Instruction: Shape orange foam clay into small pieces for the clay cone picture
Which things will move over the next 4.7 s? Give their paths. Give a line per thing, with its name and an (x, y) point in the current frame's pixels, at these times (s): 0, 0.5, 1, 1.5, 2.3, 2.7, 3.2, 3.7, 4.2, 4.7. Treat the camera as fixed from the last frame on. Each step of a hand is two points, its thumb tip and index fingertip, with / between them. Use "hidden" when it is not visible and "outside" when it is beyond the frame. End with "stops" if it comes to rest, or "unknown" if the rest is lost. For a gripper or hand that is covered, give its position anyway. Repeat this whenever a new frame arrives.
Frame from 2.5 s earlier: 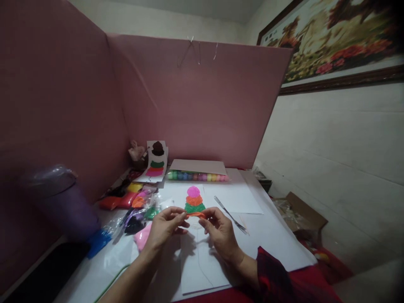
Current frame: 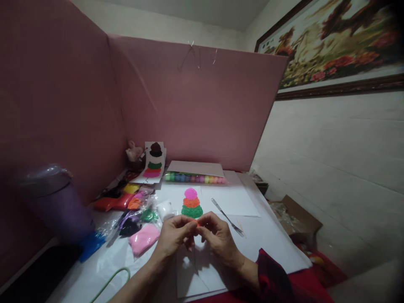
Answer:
small piece of orange foam clay: (198, 225) (197, 221) (196, 221) (194, 216) (196, 223) (197, 222) (194, 223) (197, 223) (197, 224) (196, 219)
left hand: (197, 220)/(195, 225) (196, 219)/(192, 221) (199, 221)/(197, 223) (190, 216)/(187, 212) (200, 224)/(196, 224) (199, 221)/(196, 223) (197, 221)/(194, 225) (200, 223)/(200, 220) (198, 221)/(197, 224) (193, 216)/(190, 216)
right hand: (197, 227)/(198, 227) (202, 220)/(203, 221) (198, 227)/(199, 222) (202, 217)/(204, 217) (199, 227)/(196, 223) (197, 230)/(198, 222) (199, 226)/(197, 225) (201, 220)/(198, 222) (198, 227)/(197, 226) (202, 217)/(204, 219)

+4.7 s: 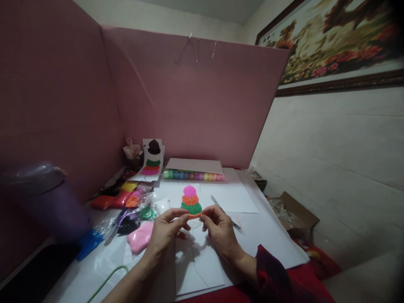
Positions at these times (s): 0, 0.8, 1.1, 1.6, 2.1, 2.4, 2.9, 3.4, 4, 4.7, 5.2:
left hand: (191, 214)/(188, 213) (197, 219)/(197, 224) (189, 211)/(188, 211) (195, 218)/(194, 224) (197, 219)/(195, 223) (190, 212)/(188, 211) (196, 218)/(195, 223) (196, 220)/(193, 222) (196, 219)/(195, 212) (189, 212)/(188, 213) (196, 220)/(196, 222)
right hand: (201, 214)/(202, 217) (196, 225)/(197, 225) (200, 215)/(203, 216) (195, 225)/(194, 223) (196, 225)/(195, 224) (201, 214)/(200, 214) (195, 225)/(195, 225) (197, 222)/(197, 224) (200, 216)/(197, 218) (200, 214)/(202, 217) (195, 225)/(195, 219)

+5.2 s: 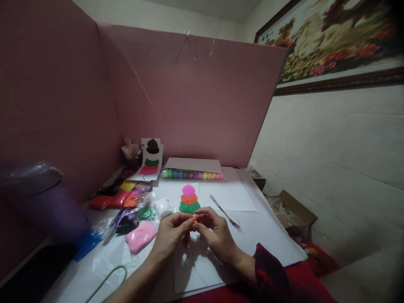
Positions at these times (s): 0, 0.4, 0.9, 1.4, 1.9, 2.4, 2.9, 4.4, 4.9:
left hand: (195, 219)/(195, 221) (188, 211)/(185, 214) (195, 217)/(194, 222) (193, 217)/(193, 219) (188, 211)/(185, 212) (196, 219)/(194, 222) (194, 218)/(192, 219) (191, 214)/(187, 215) (195, 219)/(195, 219)
right hand: (193, 224)/(194, 218) (198, 217)/(199, 219) (193, 226)/(193, 220) (195, 224)/(192, 223) (199, 214)/(201, 215) (194, 222)/(193, 220) (194, 226)/(193, 222) (198, 217)/(200, 218) (193, 225)/(194, 221)

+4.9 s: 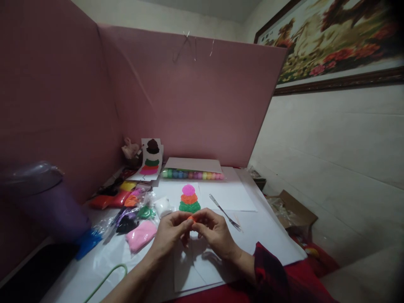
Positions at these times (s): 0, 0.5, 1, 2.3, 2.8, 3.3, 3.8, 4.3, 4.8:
left hand: (194, 218)/(195, 218) (195, 218)/(193, 221) (194, 218)/(195, 215) (194, 217)/(196, 218) (193, 216)/(191, 222) (187, 213)/(184, 214) (194, 218)/(193, 220) (194, 218)/(191, 221) (193, 217)/(193, 213)
right hand: (193, 224)/(193, 220) (195, 223)/(194, 224) (194, 221)/(193, 219) (196, 219)/(193, 215) (193, 225)/(193, 223) (197, 216)/(198, 218) (192, 226)/(192, 220) (194, 223)/(195, 224) (193, 222)/(193, 218)

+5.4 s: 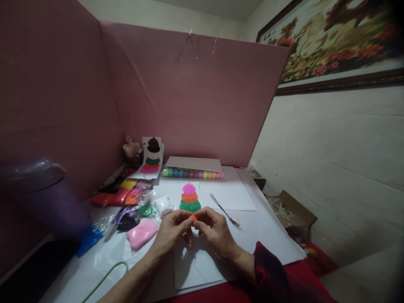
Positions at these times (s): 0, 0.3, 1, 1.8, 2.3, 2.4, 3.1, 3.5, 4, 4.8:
left hand: (196, 218)/(195, 219) (192, 212)/(190, 216) (195, 215)/(196, 218) (195, 217)/(196, 217) (196, 217)/(193, 223) (196, 217)/(192, 222) (196, 217)/(197, 214) (195, 217)/(196, 220) (187, 209)/(185, 210) (192, 212)/(193, 216)
right hand: (193, 222)/(194, 221) (196, 217)/(198, 219) (196, 218)/(194, 216) (196, 216)/(193, 215) (196, 223)/(193, 223) (195, 223)/(194, 224) (198, 216)/(194, 217) (195, 220)/(195, 220) (197, 213)/(199, 214) (197, 220)/(196, 220)

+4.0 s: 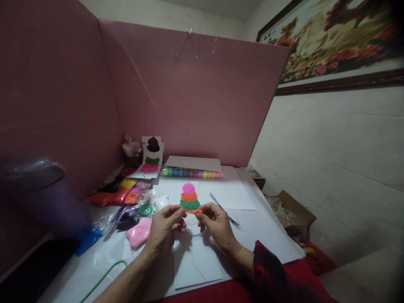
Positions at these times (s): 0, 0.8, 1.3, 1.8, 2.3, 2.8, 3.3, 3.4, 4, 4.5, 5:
left hand: (186, 208)/(185, 209) (191, 211)/(192, 216) (194, 215)/(194, 217) (188, 211)/(185, 206) (193, 215)/(191, 216) (193, 216)/(191, 216) (189, 212)/(187, 212) (188, 210)/(186, 210) (194, 214)/(193, 217) (193, 215)/(191, 215) (192, 214)/(189, 211)
right hand: (197, 213)/(198, 214) (196, 219)/(195, 219) (195, 220)/(193, 220) (196, 212)/(199, 212) (194, 223)/(192, 214) (194, 221)/(193, 218) (197, 214)/(199, 216) (197, 211)/(199, 213) (194, 219)/(193, 217) (195, 218)/(196, 219) (198, 211)/(200, 214)

